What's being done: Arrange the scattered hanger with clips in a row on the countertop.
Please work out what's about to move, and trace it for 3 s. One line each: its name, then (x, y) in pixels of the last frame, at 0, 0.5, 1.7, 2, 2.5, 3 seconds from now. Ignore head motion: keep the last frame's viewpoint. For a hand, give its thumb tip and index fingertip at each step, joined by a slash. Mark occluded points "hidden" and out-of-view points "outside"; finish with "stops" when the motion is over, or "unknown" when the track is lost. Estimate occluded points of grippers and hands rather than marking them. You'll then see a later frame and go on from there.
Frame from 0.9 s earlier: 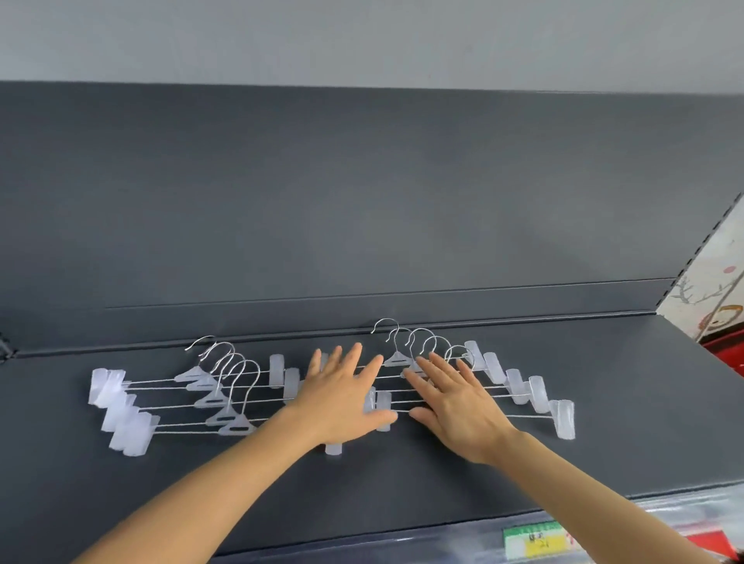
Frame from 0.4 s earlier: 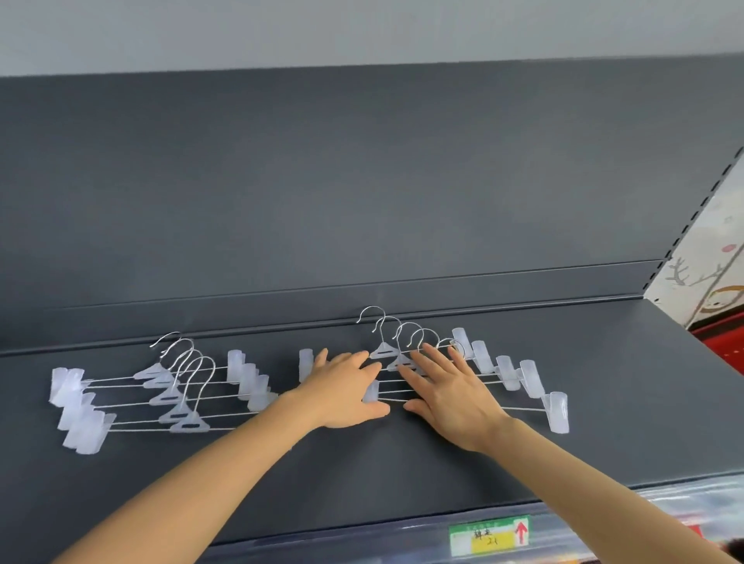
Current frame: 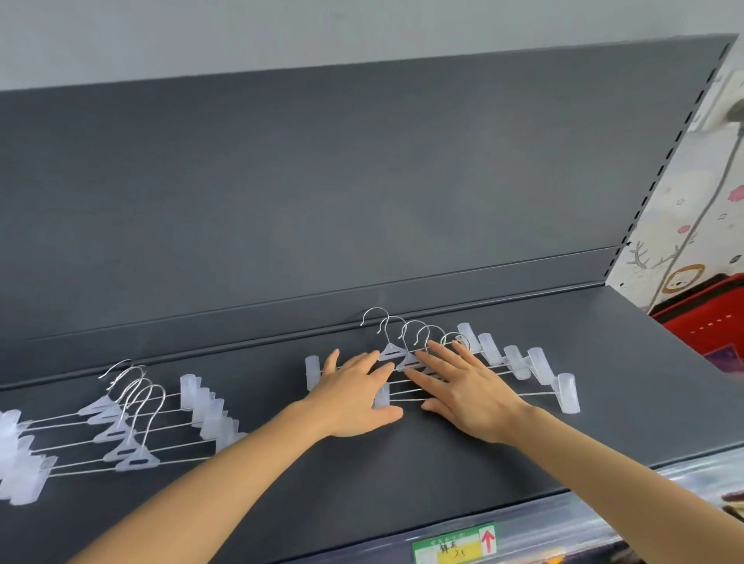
bunch of clear clip hangers: (432, 372) (454, 371) stops
bunch of clear clip hangers: (117, 430) (117, 430) (129, 427) (159, 420) (216, 411) (246, 407)
left hand: (400, 407)/(393, 359) (410, 409)/(400, 347) (115, 463)/(126, 378) (147, 460)/(153, 376) (212, 447)/(213, 365) (246, 443)/(242, 360)
right hand: (425, 399)/(418, 375) (435, 394)/(431, 366) (190, 463)/(179, 427) (222, 454)/(208, 421) (282, 441)/(265, 410) (320, 431)/(296, 410)

